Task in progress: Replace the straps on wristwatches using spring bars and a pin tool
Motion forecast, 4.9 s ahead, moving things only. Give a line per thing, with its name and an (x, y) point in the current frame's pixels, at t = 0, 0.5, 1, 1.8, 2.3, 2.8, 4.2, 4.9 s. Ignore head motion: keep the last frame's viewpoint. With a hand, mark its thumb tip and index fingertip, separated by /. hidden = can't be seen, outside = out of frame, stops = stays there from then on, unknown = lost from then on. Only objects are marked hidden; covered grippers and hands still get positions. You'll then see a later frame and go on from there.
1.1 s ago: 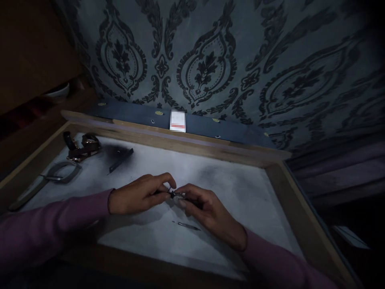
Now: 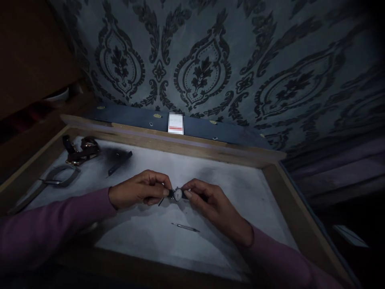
small silver wristwatch with black strap: (177, 194) (180, 207) (183, 216) (186, 200) (186, 200) (183, 201) (179, 207) (180, 202)
left hand: (172, 193)/(169, 196) (169, 195)/(172, 201) (172, 201)/(179, 205) (173, 183)/(175, 178) (174, 183)/(175, 179) (179, 194)/(178, 189) (182, 209)/(173, 200) (171, 193)/(176, 196)
right hand: (183, 191)/(181, 197) (182, 196)/(178, 214) (181, 207)/(176, 210) (183, 195)/(184, 199) (183, 195)/(185, 199) (180, 195)/(180, 201) (179, 204)/(181, 209) (177, 194)/(178, 203)

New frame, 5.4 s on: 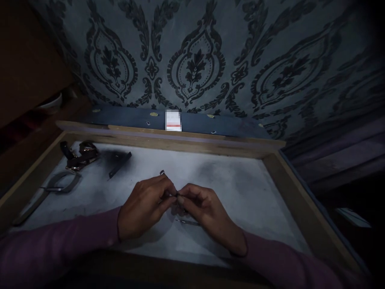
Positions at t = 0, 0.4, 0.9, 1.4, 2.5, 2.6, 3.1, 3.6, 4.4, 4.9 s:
left hand: (173, 195)/(172, 200) (173, 195)/(175, 201) (171, 199)/(172, 203) (169, 191)/(170, 198) (169, 200)/(171, 203) (169, 200)/(170, 204) (169, 184)/(164, 191) (176, 185)/(178, 181) (180, 198)/(176, 191) (181, 198)/(179, 193)
right hand: (174, 196)/(176, 204) (174, 197)/(175, 204) (175, 199)/(175, 207) (174, 201)/(176, 208) (174, 204)/(174, 210) (174, 203)/(174, 209) (179, 192)/(182, 200) (181, 191)/(182, 200) (181, 196)/(179, 201) (181, 197)/(179, 201)

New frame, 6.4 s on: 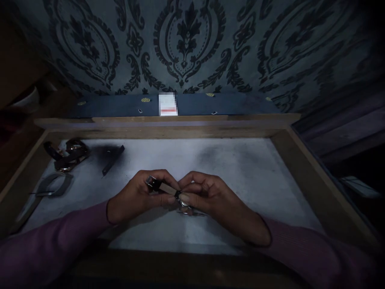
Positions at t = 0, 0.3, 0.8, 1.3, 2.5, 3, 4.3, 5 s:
small silver wristwatch with black strap: (182, 203) (183, 203) (180, 203) (179, 206) (175, 202) (168, 197) (169, 197) (161, 177)
left hand: (179, 201)/(178, 195) (179, 198)/(179, 195) (176, 198)/(172, 195) (173, 201)/(171, 200) (173, 202)/(172, 197) (161, 202)/(164, 191) (170, 193)/(166, 188) (156, 156)/(164, 155)
right hand: (176, 196)/(179, 194) (176, 196)/(180, 194) (173, 198)/(175, 198) (171, 201)/(176, 203) (169, 204)/(179, 204) (167, 209)/(168, 180) (159, 201)/(173, 196) (158, 206)/(173, 197)

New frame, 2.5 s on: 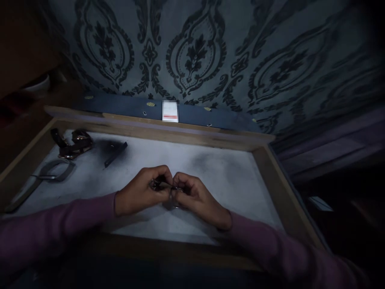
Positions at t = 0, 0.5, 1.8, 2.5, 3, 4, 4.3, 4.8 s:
small silver wristwatch with black strap: (173, 193) (168, 187) (169, 188) (163, 171) (160, 167) (158, 190) (159, 186) (166, 187)
left hand: (171, 193)/(171, 188) (163, 190)/(166, 182) (171, 184)/(166, 180) (161, 153)/(167, 153) (154, 150)/(150, 158) (159, 180)/(163, 168) (158, 174)/(162, 168) (164, 169)/(165, 173)
right hand: (168, 193)/(176, 194) (165, 198)/(169, 174) (162, 188)/(171, 188) (160, 193)/(171, 189) (181, 185)/(192, 182) (173, 178)/(176, 175) (169, 169)/(169, 170) (172, 171)/(175, 179)

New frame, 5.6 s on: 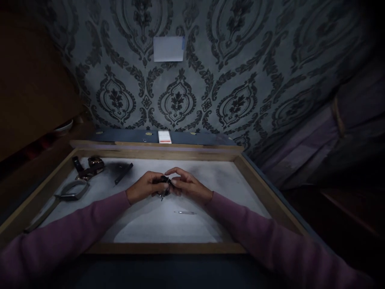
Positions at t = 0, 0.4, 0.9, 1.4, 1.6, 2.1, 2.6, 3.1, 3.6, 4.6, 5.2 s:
small silver wristwatch with black strap: (166, 187) (168, 185) (166, 190) (167, 189) (168, 192) (165, 194) (164, 193) (164, 191) (158, 193) (161, 189) (163, 186)
left hand: (172, 186)/(170, 191) (172, 185)/(167, 183) (172, 184)/(165, 181) (172, 184)/(164, 177) (169, 180)/(165, 180) (167, 181)/(161, 184) (165, 174)/(159, 179) (169, 180)/(166, 180) (167, 186)/(165, 186) (167, 187)/(163, 189) (170, 183)/(164, 188)
right hand: (170, 181)/(166, 176) (169, 178)/(170, 178) (168, 181)/(169, 178) (167, 181)/(167, 178) (166, 181)/(167, 178) (166, 186)/(169, 183) (165, 189)/(167, 186) (168, 186)/(169, 182) stops

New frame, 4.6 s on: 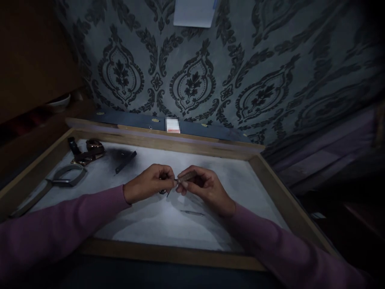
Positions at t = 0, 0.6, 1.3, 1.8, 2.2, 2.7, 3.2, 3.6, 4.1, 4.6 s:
small silver wristwatch with black strap: (170, 186) (173, 183) (173, 183) (173, 186) (172, 189) (177, 185) (179, 184) (177, 182) (177, 180) (176, 179)
left hand: (178, 185)/(173, 186) (183, 182)/(174, 186) (177, 183)/(171, 186) (183, 184)/(175, 187) (184, 186)/(177, 190) (182, 188)/(178, 188) (180, 185)/(176, 181) (177, 166)/(178, 170) (178, 175)/(177, 160) (183, 195)/(178, 179)
right hand: (180, 182)/(178, 179) (181, 183)/(180, 178) (180, 185)/(177, 179) (179, 187)/(170, 181) (178, 186)/(173, 184) (180, 190)/(173, 171) (179, 188)/(173, 172) (180, 179)/(177, 169) (182, 176)/(179, 166) (182, 172)/(182, 166)

